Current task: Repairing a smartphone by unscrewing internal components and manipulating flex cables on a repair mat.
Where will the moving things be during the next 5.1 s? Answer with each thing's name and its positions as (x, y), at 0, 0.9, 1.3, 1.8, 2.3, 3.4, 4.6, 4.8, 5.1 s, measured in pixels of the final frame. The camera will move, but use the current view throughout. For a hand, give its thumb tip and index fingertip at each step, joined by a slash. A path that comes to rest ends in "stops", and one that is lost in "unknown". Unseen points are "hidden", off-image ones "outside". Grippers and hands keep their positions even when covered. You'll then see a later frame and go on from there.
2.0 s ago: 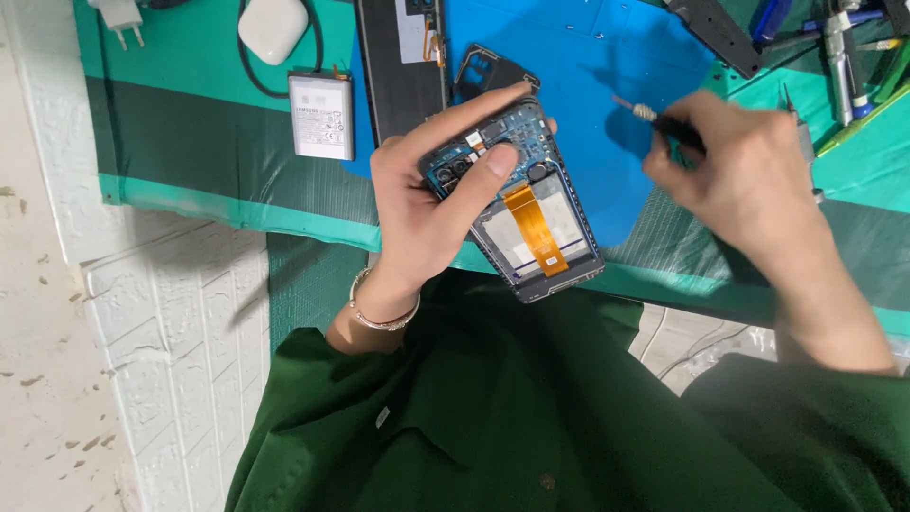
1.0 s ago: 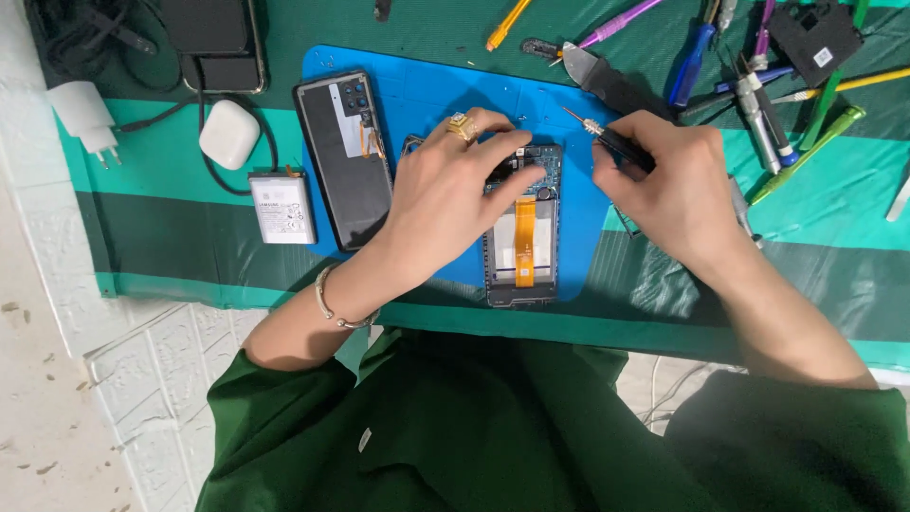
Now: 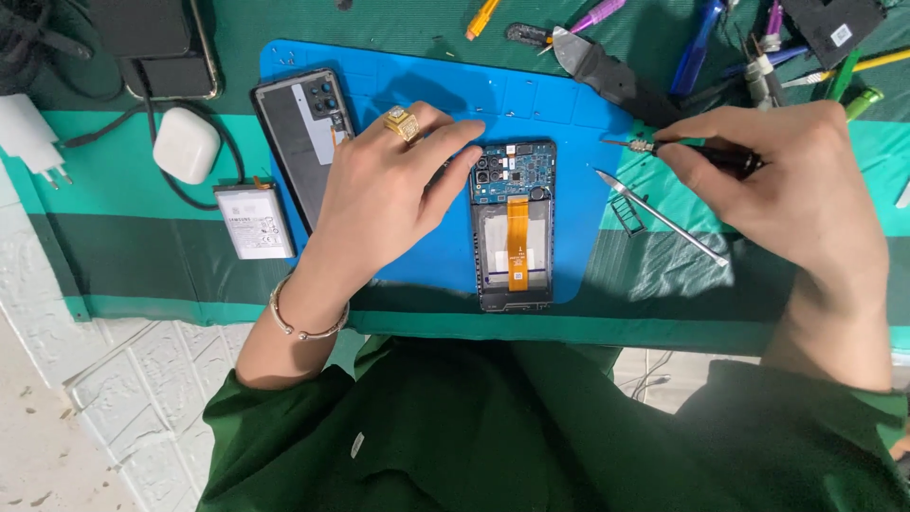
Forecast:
black precision screwdriver: (690, 154) (619, 212) (628, 261) (620, 261) (611, 252) (573, 220) (519, 213) stops
left hand: (475, 148)/(478, 127) (509, 217)/(526, 194) (505, 250)/(526, 234) (516, 256)/(532, 242) (515, 240)/(521, 222) (452, 164)/(454, 139) (445, 180)/(438, 157) (448, 183)/(435, 158) (439, 179)/(436, 153)
right hand: (666, 154)/(659, 140) (606, 210)/(596, 191) (611, 269)/(600, 236) (600, 278)/(598, 235) (593, 271)/(595, 238) (562, 232)/(556, 206) (514, 229)/(508, 195) (515, 231)/(501, 197) (521, 236)/(510, 197)

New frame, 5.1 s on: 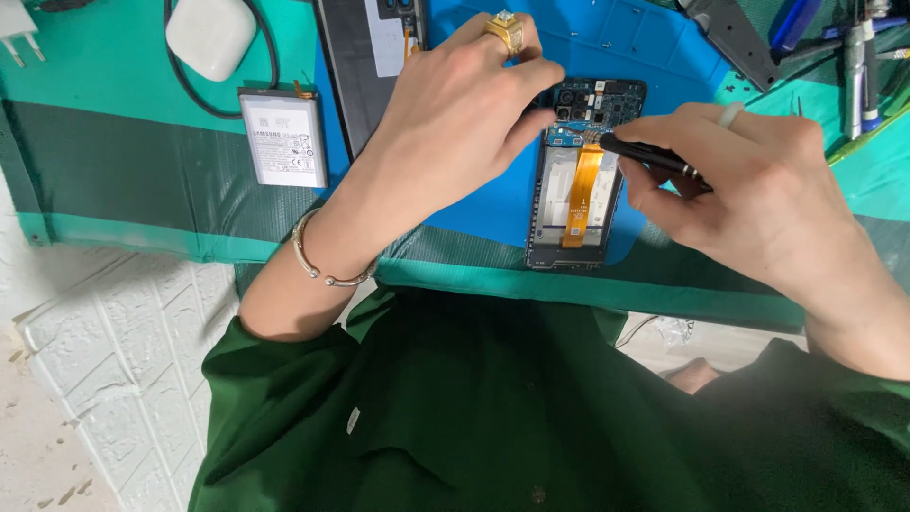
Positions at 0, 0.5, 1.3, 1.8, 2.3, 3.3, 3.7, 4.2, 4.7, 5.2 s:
black precision screwdriver: (640, 152) (657, 154) (716, 167) (715, 167) (718, 165) (717, 172) (714, 162) (742, 156) (737, 162) (727, 157)
left hand: (545, 104)/(550, 70) (554, 100)/(564, 90) (607, 152)/(602, 136) (607, 152)/(602, 143) (612, 150)/(607, 139) (609, 152)/(605, 136) (614, 149)/(611, 136) (621, 137)/(623, 118) (629, 143)/(624, 132) (630, 149)/(628, 129)
right hand: (630, 178)/(628, 131) (646, 167)/(649, 133) (699, 174)/(706, 147) (697, 181)/(703, 147) (703, 182)/(709, 143) (696, 186)/(699, 155) (693, 183)/(700, 138) (730, 163)/(732, 129) (722, 168)/(731, 129) (704, 174)/(715, 128)

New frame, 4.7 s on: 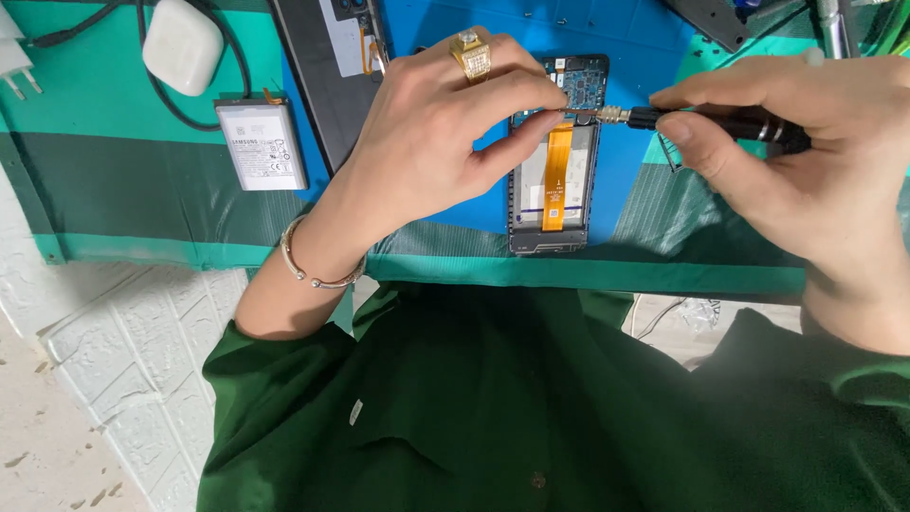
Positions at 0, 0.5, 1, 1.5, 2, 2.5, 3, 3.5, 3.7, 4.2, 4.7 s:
black precision screwdriver: (680, 122) (670, 119) (599, 122) (588, 118) (563, 117) hidden hidden hidden hidden hidden hidden
left hand: (562, 112)/(555, 102) (566, 119)/(560, 99) (518, 136)/(507, 47) (517, 136)/(498, 55) (517, 140)/(505, 51) (522, 156)/(492, 80) (505, 163)/(490, 75) (512, 164)/(490, 80) (519, 165)/(500, 81) (516, 166)/(503, 74) (515, 167)/(496, 69)
right hand: (664, 130)/(672, 90) (649, 138)/(656, 91) (592, 140)/(586, 97) (581, 141)/(584, 97) (561, 138)/(569, 106) (534, 125)/(557, 78) (515, 114)/(594, 100) (550, 104)/(526, 56) (568, 116)/(563, 82) (579, 88)/(572, 87) (574, 98)/(551, 68)

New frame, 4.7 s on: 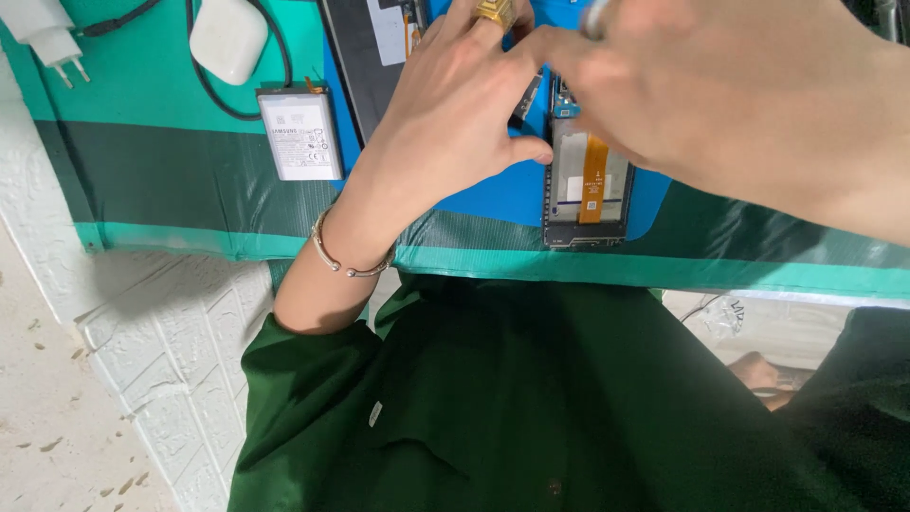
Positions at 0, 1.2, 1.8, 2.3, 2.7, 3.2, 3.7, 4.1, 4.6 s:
black plastic motherboard cover: (525, 98) (525, 98) (525, 98) (525, 98) (525, 98) (525, 98) (525, 98) (525, 98) (507, 84)
left hand: (552, 155)/(539, 53) (553, 150)/(550, 51) (551, 146)/(557, 35) (551, 146)/(558, 38) (549, 141)/(555, 38) (550, 145)/(536, 55) (551, 142)/(555, 41) (543, 143)/(545, 56) (508, 110)/(509, 42)
right hand: (623, 78)/(600, 47) (627, 112)/(640, 85) (609, 125)/(619, 84) (612, 122)/(617, 80) (606, 122)/(615, 85) (610, 73)/(627, 59) (611, 73)/(645, 107) (602, 88)/(560, 38) (594, 103)/(643, 97)

